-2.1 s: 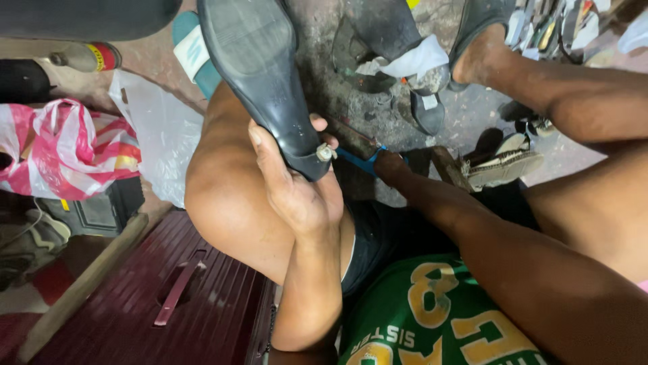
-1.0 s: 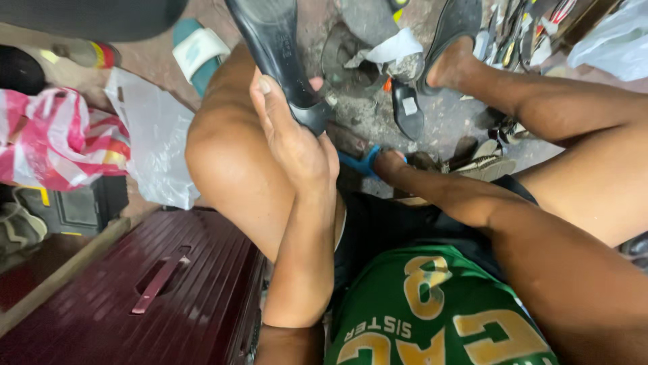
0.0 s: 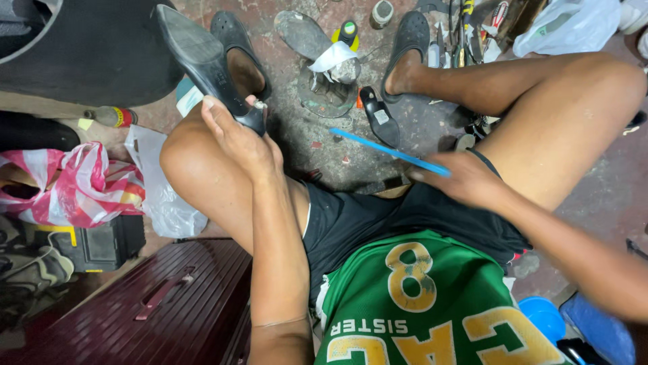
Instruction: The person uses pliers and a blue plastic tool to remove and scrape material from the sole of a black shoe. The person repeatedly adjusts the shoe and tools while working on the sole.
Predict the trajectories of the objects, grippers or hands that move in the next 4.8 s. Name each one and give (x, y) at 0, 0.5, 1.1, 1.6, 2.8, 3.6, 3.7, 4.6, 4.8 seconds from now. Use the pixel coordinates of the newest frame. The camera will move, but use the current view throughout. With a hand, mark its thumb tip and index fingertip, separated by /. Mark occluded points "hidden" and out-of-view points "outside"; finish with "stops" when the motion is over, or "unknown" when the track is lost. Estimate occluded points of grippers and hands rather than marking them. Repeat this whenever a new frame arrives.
black high-heeled shoe: (208, 66) outside (345, 7) (342, 4) (337, 6) (335, 7) (327, 12) (333, 14) (333, 21)
blue-handled hacksaw: (390, 152) (426, 76) (398, 51) (394, 49) (394, 58) (377, 54) (365, 55) (371, 56) (379, 81)
left hand: (209, 105)/(215, 90) (313, 7)/(298, 5) (354, 21)/(336, 18) (351, 21)/(337, 17) (347, 21)/(331, 13) (344, 18)/(326, 7) (341, 15)/(321, 6) (344, 15)/(327, 7) (343, 19)/(325, 9)
right hand: (416, 177)/(419, 175) (463, 163)/(460, 173) (413, 87)/(405, 109) (411, 81)/(403, 99) (405, 90)/(402, 109) (381, 87)/(377, 106) (367, 81)/(366, 103) (373, 84)/(369, 106) (380, 110)/(377, 126)

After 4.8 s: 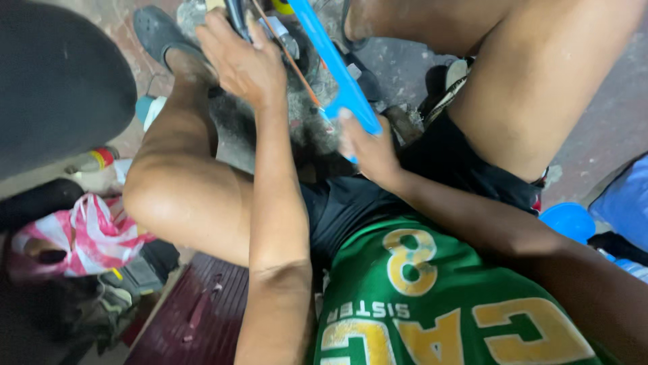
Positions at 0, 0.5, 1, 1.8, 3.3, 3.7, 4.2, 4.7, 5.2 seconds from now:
black high-heeled shoe: (236, 16) (236, 14) (237, 21) (185, 56) (110, 131) (139, 122) (161, 117) (155, 107) (182, 102)
blue-handled hacksaw: (326, 63) (336, 51) (347, 61) (324, 114) (180, 177) (212, 156) (225, 159) (233, 162) (236, 167)
left hand: (249, 7)/(218, 6) (249, 7)/(216, 6) (251, 12)/(215, 8) (207, 73)/(198, 83) (175, 153)/(146, 155) (207, 147)/(160, 154) (223, 144)/(177, 149) (209, 140)/(193, 138) (210, 132)/(214, 124)
right hand: (336, 103)/(338, 122) (321, 82)/(326, 110) (312, 78)/(318, 104) (316, 120)/(315, 106) (264, 156)/(259, 150) (272, 142)/(273, 134) (281, 146)/(286, 142) (279, 154)/(280, 147) (275, 163)/(276, 155)

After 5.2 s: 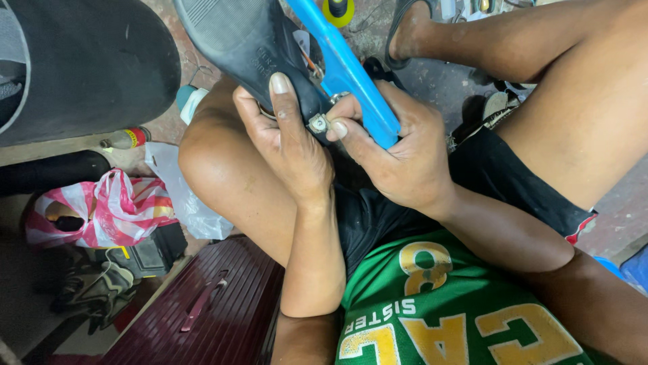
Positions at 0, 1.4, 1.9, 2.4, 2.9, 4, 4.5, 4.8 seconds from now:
black high-heeled shoe: (253, 51) (153, 133) (163, 126) (118, 99) (148, 99) outside outside outside
blue-handled hacksaw: (339, 63) (308, 131) (286, 114) (242, 103) (242, 103) hidden hidden hidden
red and black pliers: hidden hidden (315, 166) hidden hidden (267, 189) (242, 155) (238, 160)
left hand: (274, 84)/(276, 80) (179, 148)/(181, 127) (190, 135)/(188, 128) (198, 121)/(178, 106) (208, 119)/(190, 111) (97, 9)/outside (107, 25)/(98, 5) (116, 40)/(89, 10)
right hand: (336, 123)/(338, 116) (371, 170)/(382, 154) (353, 168)/(351, 147) (292, 166)/(289, 154) (272, 166)/(277, 152) (336, 202)/(322, 213) (307, 168)/(261, 170) (305, 167)/(294, 192)

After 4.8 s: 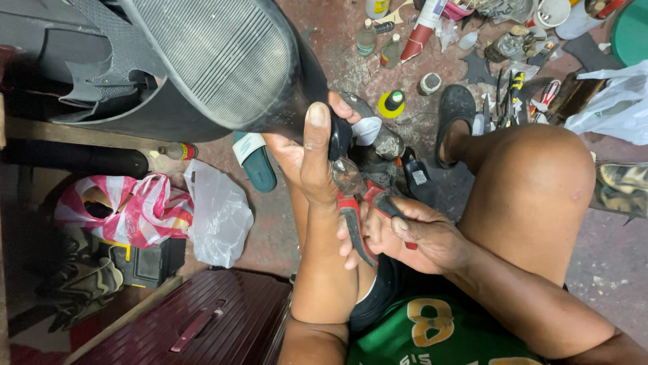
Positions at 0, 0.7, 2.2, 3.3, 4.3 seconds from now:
black high-heeled shoe: (243, 66) (263, 69) (234, 80) (246, 90) (282, 84)
red and black pliers: (361, 205) (371, 205) (377, 216) (365, 215) (380, 216)
left hand: (316, 109)/(301, 87) (322, 118)/(299, 82) (296, 120)/(281, 93) (305, 126)/(289, 97) (323, 119)/(307, 102)
right hand: (403, 224)/(380, 240) (405, 219)/(387, 234) (379, 238)/(377, 244) (389, 235)/(372, 240) (402, 229)/(376, 234)

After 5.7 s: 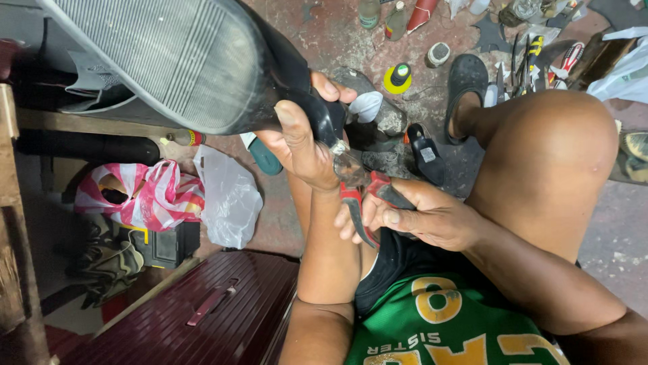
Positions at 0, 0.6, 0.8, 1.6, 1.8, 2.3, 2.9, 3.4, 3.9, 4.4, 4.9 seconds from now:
black high-heeled shoe: (202, 69) (198, 72) (203, 75) (290, 64) (308, 65) (287, 62) (304, 68) (339, 73) (338, 68) (262, 71) (297, 73)
red and black pliers: (362, 190) (363, 194) (364, 198) (381, 198) (385, 199) (379, 195) (388, 198) (392, 198) (388, 194) (378, 196) (384, 197)
left hand: (282, 111)/(288, 81) (278, 116)/(293, 89) (281, 116)/(291, 91) (320, 100)/(302, 68) (332, 98)/(316, 66) (322, 105)/(308, 75) (333, 102)/(317, 73) (354, 99)/(344, 72) (351, 96)/(345, 67) (314, 112)/(313, 88) (328, 104)/(311, 76)
right hand: (389, 216)/(371, 229) (395, 202)/(384, 223) (387, 204)/(351, 219) (398, 203)/(377, 225) (405, 204)/(382, 224) (407, 205)/(366, 196) (409, 203)/(381, 214) (408, 205)/(387, 224) (405, 203)/(376, 215) (402, 206)/(374, 211) (401, 201)/(376, 218)

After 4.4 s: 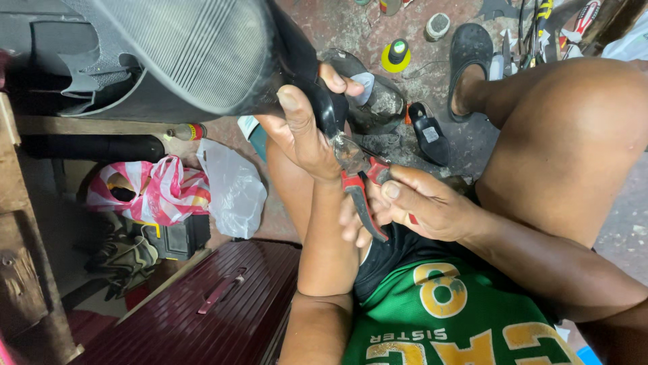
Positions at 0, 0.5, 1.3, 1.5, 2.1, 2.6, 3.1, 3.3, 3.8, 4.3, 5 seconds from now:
black high-heeled shoe: (228, 56) (265, 55) (338, 57) (344, 63) (296, 32) (355, 39) (379, 51) (372, 48) (280, 33) (253, 41) (299, 45)
red and black pliers: (364, 179) (370, 180) (379, 181) (379, 179) (425, 124) (436, 103) (428, 95) (440, 87) (384, 172) (370, 172) (375, 172)
left hand: (286, 95)/(286, 70) (300, 86)/(282, 58) (350, 78)/(341, 47) (352, 79)/(348, 44) (316, 59)/(306, 44) (367, 64)/(346, 36) (389, 74)/(367, 42) (381, 63)/(361, 40) (299, 60)/(299, 34) (289, 80)/(291, 62) (317, 65)/(316, 49)
right hand: (388, 188)/(361, 195) (387, 184)/(364, 202) (398, 183)/(367, 194) (398, 180)/(373, 198) (409, 158)/(413, 165) (395, 124)/(419, 101) (411, 119)/(425, 95) (411, 117)/(424, 99) (416, 190)/(403, 211) (393, 188)/(377, 198) (391, 177)/(374, 198)

